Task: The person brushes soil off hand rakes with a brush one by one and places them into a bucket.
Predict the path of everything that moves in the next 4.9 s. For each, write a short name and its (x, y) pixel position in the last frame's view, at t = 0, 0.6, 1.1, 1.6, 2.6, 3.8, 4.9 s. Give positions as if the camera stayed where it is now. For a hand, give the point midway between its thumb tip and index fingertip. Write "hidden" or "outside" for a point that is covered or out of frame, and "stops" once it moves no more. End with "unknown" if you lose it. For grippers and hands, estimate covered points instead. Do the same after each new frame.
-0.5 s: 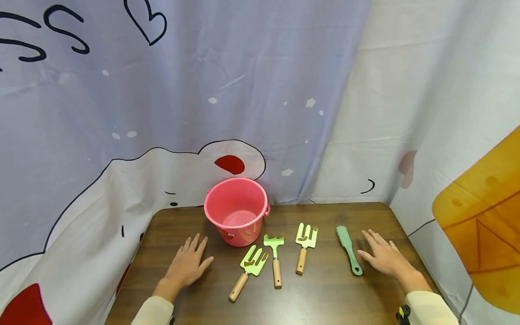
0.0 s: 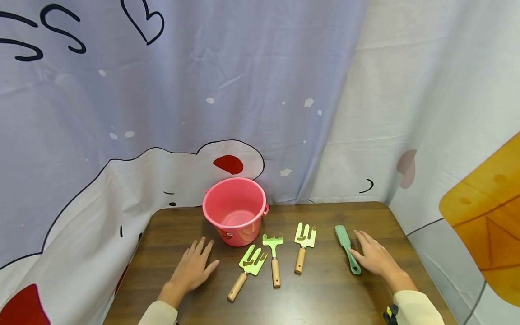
green scrub brush: (347, 248) (347, 248) (347, 248) (347, 247) (347, 244) (342, 233) (343, 235)
left hand: (216, 249) (225, 250) (233, 255) (242, 259) (248, 260) (244, 271) (243, 272)
right hand: (350, 239) (346, 238) (343, 240) (345, 243) (346, 242) (340, 232) (341, 233)

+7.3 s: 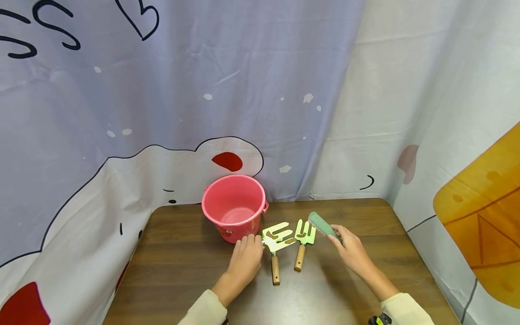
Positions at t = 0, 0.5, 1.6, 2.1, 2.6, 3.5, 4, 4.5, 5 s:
green scrub brush: (330, 232) (320, 234) (309, 235) (306, 236) (308, 234) (318, 230) (305, 237) (307, 237) (311, 234)
light green hand fork with wooden handle: (266, 242) (272, 237) (281, 231) stops
left hand: (260, 244) (263, 240) (272, 231) stops
right hand: (328, 230) (318, 232) (307, 233) (306, 235) (308, 234) (317, 229) (304, 236) (308, 238) (313, 235)

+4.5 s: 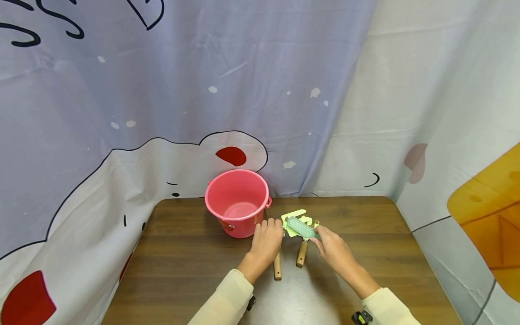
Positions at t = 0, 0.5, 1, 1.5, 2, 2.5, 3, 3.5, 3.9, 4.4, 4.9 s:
green scrub brush: (310, 234) (314, 231) (323, 226) (322, 225) (308, 234) (308, 230) (313, 227) (322, 224) (311, 232) (307, 233) (312, 228)
right hand: (311, 235) (316, 232) (322, 228) (322, 226) (310, 234) (310, 232) (315, 229) (321, 226) (312, 233) (309, 234) (315, 231)

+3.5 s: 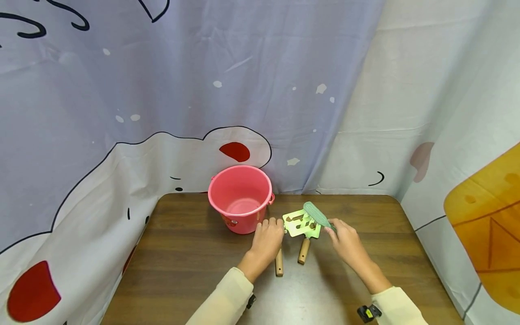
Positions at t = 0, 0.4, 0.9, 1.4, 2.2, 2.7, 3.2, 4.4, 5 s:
green scrub brush: (325, 222) (314, 229) (309, 231) (315, 226) (317, 229) (312, 234) (316, 229) (322, 228) (313, 232)
right hand: (324, 224) (315, 230) (312, 232) (318, 229) (318, 231) (314, 236) (319, 231) (323, 229) (314, 234)

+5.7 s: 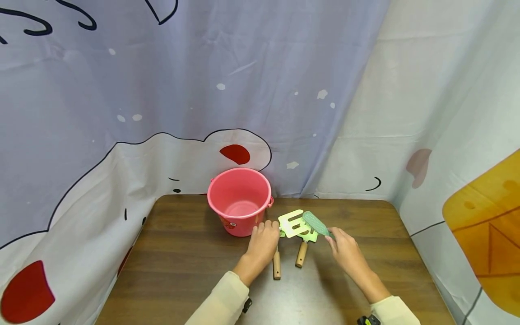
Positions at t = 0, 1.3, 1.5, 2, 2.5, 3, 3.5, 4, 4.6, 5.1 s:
green scrub brush: (323, 230) (308, 238) (313, 238) (324, 234) (334, 231) (321, 232) (314, 237) (325, 233) (332, 231) (328, 229)
right hand: (325, 233) (310, 240) (315, 240) (327, 236) (335, 234) (323, 235) (315, 240) (327, 236) (334, 234) (329, 232)

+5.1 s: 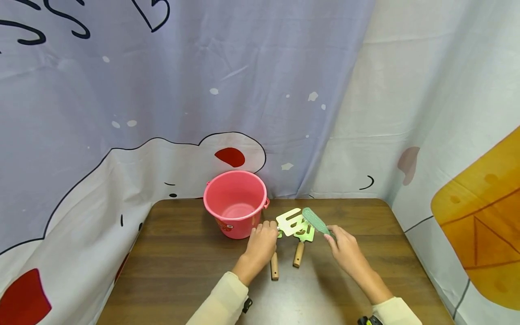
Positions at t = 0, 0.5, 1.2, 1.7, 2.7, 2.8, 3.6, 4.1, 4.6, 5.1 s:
green scrub brush: (323, 227) (310, 235) (321, 229) (328, 229) (334, 226) (333, 226) (311, 233) (304, 233) (310, 228) (318, 224)
right hand: (324, 230) (312, 236) (322, 232) (329, 232) (335, 228) (334, 228) (313, 235) (306, 235) (312, 230) (320, 227)

